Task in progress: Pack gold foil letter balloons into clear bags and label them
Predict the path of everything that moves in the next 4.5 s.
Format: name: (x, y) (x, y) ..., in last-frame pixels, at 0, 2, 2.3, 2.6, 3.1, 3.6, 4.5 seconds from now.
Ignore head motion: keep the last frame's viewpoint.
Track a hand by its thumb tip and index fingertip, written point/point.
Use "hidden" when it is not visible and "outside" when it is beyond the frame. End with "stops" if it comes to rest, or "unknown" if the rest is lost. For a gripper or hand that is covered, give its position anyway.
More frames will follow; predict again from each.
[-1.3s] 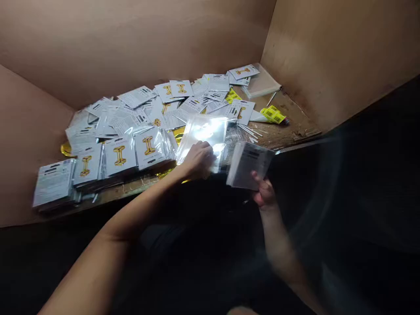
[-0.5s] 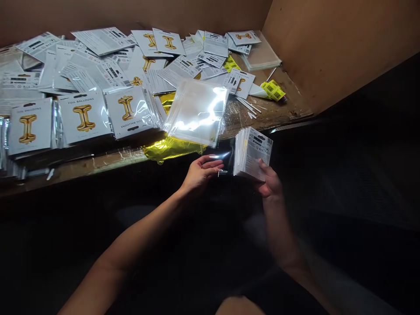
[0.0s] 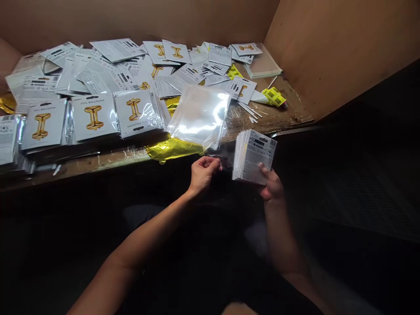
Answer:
stack of white balloon packets: (254, 157) (257, 151) (250, 153) (250, 154) (251, 155) (259, 157) (243, 159)
clear plastic bag: hidden hidden hidden hidden (209, 115) (209, 129) (209, 155)
left hand: (222, 159)/(216, 162) (209, 115)/(200, 108) (196, 126)/(187, 117) (197, 122)/(184, 104) (189, 111)/(190, 106) unknown
right hand: (260, 163)/(257, 160) (261, 156)/(258, 153) (255, 157)/(252, 154) (255, 158)/(252, 155) (256, 161)/(255, 157) (264, 167)/(264, 160) (247, 164)/(245, 161)

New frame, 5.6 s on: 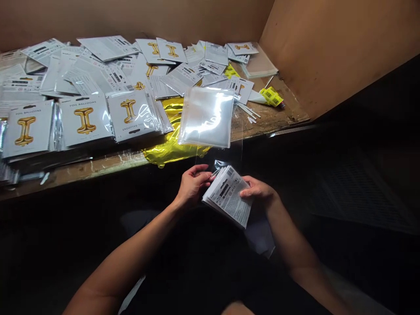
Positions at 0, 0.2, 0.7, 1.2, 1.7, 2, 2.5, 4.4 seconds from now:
stack of white balloon packets: (229, 196) (232, 195) (227, 202) (226, 202) (228, 189) (226, 185) (223, 176) (235, 103)
clear plastic bag: (220, 156) (222, 152) (227, 159) (229, 159) (214, 152) (215, 152) (218, 150) (229, 116)
left hand: (213, 172)/(207, 168) (214, 168)/(207, 168) (216, 158)/(216, 163) (220, 163)/(221, 162) (205, 167)/(210, 168) (200, 167)/(207, 166) (198, 170)/(210, 169) (220, 118)/(219, 109)
right hand: (241, 196)/(230, 189) (244, 196)/(231, 188) (240, 202)/(227, 196) (237, 202)/(226, 197) (235, 189)/(229, 181) (232, 186)/(231, 179) (229, 178)/(231, 170) (238, 117)/(240, 116)

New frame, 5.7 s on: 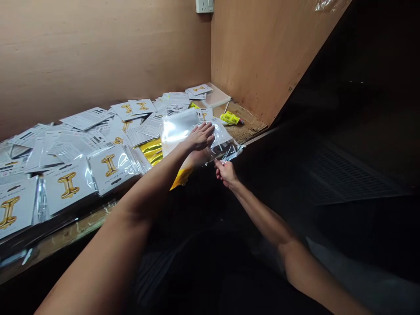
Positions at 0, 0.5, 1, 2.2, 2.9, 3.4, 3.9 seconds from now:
stack of white balloon packets: (220, 136) (218, 131) (215, 128) (219, 136) (215, 138) (215, 133) (212, 76)
clear plastic bag: (222, 143) (220, 137) (216, 133) (220, 139) (215, 138) (215, 133) (212, 76)
left hand: (214, 136)/(214, 126) (219, 145)/(221, 127) (219, 144)/(219, 126) (215, 161)/(221, 134) unknown
right hand: (214, 154)/(217, 164) (219, 157)/(216, 158) (217, 156)/(211, 159) (257, 176)/(259, 179) (226, 133)/(228, 140) (222, 128)/(228, 133) (228, 87)/(234, 91)

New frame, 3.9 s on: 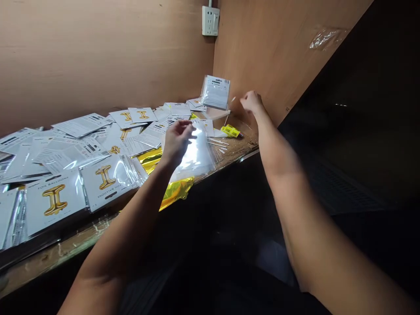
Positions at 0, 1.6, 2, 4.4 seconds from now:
stack of white balloon packets: (215, 92) (201, 105) stops
clear plastic bag: (215, 92) (201, 105) stops
pink and white glue stick: hidden (300, 299) (266, 272) (266, 272)
left hand: (195, 125)/(192, 126) (158, 240)/(155, 279) (178, 226)/(174, 258) (211, 146)/(210, 147)
right hand: (231, 103)/(236, 107) outside outside/(209, 275) (215, 139)/(215, 140)

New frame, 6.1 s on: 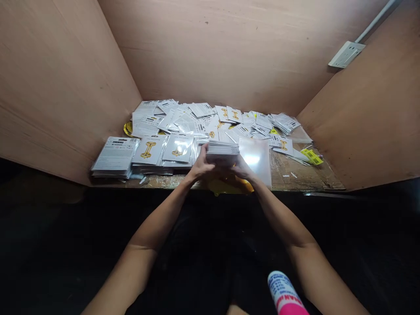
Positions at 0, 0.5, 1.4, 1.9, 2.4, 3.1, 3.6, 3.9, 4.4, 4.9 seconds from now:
stack of white balloon packets: (222, 153) (243, 188) (264, 182) (246, 178) (255, 182) (285, 196) (252, 203) (253, 207) (245, 209) (252, 208)
clear plastic bag: hidden hidden hidden hidden hidden (251, 159) (249, 171) (243, 182) (252, 175) (252, 171)
left hand: (219, 163)/(212, 144) (235, 199)/(239, 201) (250, 183)/(251, 181) (238, 180)/(228, 153) (251, 192)/(247, 185) (234, 155)/(233, 160) (240, 169)/(234, 165) (240, 176)/(234, 165) (251, 175)/(242, 177) (250, 178)/(243, 179)
right hand: (221, 166)/(225, 152) (263, 178)/(246, 180) (270, 191)/(277, 168) (257, 188)/(256, 187) (252, 195)/(254, 184) (285, 201)/(287, 194) (259, 206)/(251, 199) (261, 211)/(251, 201) (257, 215)/(244, 206) (260, 211)/(249, 205)

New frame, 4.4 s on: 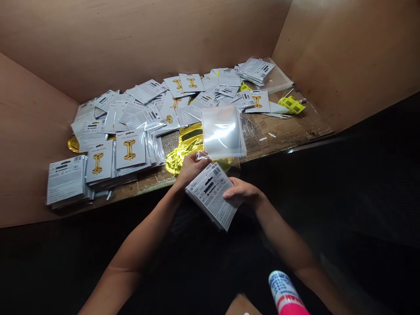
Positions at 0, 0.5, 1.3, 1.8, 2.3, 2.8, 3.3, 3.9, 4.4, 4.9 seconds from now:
stack of white balloon packets: (215, 195) (224, 190) (208, 158) (197, 146) (200, 140) (202, 140) (202, 140) (201, 139) (195, 138) (199, 129)
clear plastic bag: (220, 153) (218, 149) (203, 107) (201, 87) (207, 77) (197, 92) (205, 146) (203, 145) (199, 144) (202, 138)
left hand: (214, 157)/(208, 160) (212, 161)/(210, 161) (179, 137)/(190, 137) (165, 131)/(179, 133) (159, 133)/(172, 126) (177, 140)/(186, 145) (187, 145)/(186, 136) (196, 152)/(194, 140) (186, 132)/(181, 120) unknown
right hand: (226, 199)/(215, 191) (230, 193)/(223, 187) (207, 161)/(215, 140) (198, 135)/(207, 128) (203, 130)/(214, 125) (202, 133)/(214, 123) (211, 143)/(213, 133) (212, 148)/(215, 143) (207, 129)/(205, 115) (205, 128)/(209, 117)

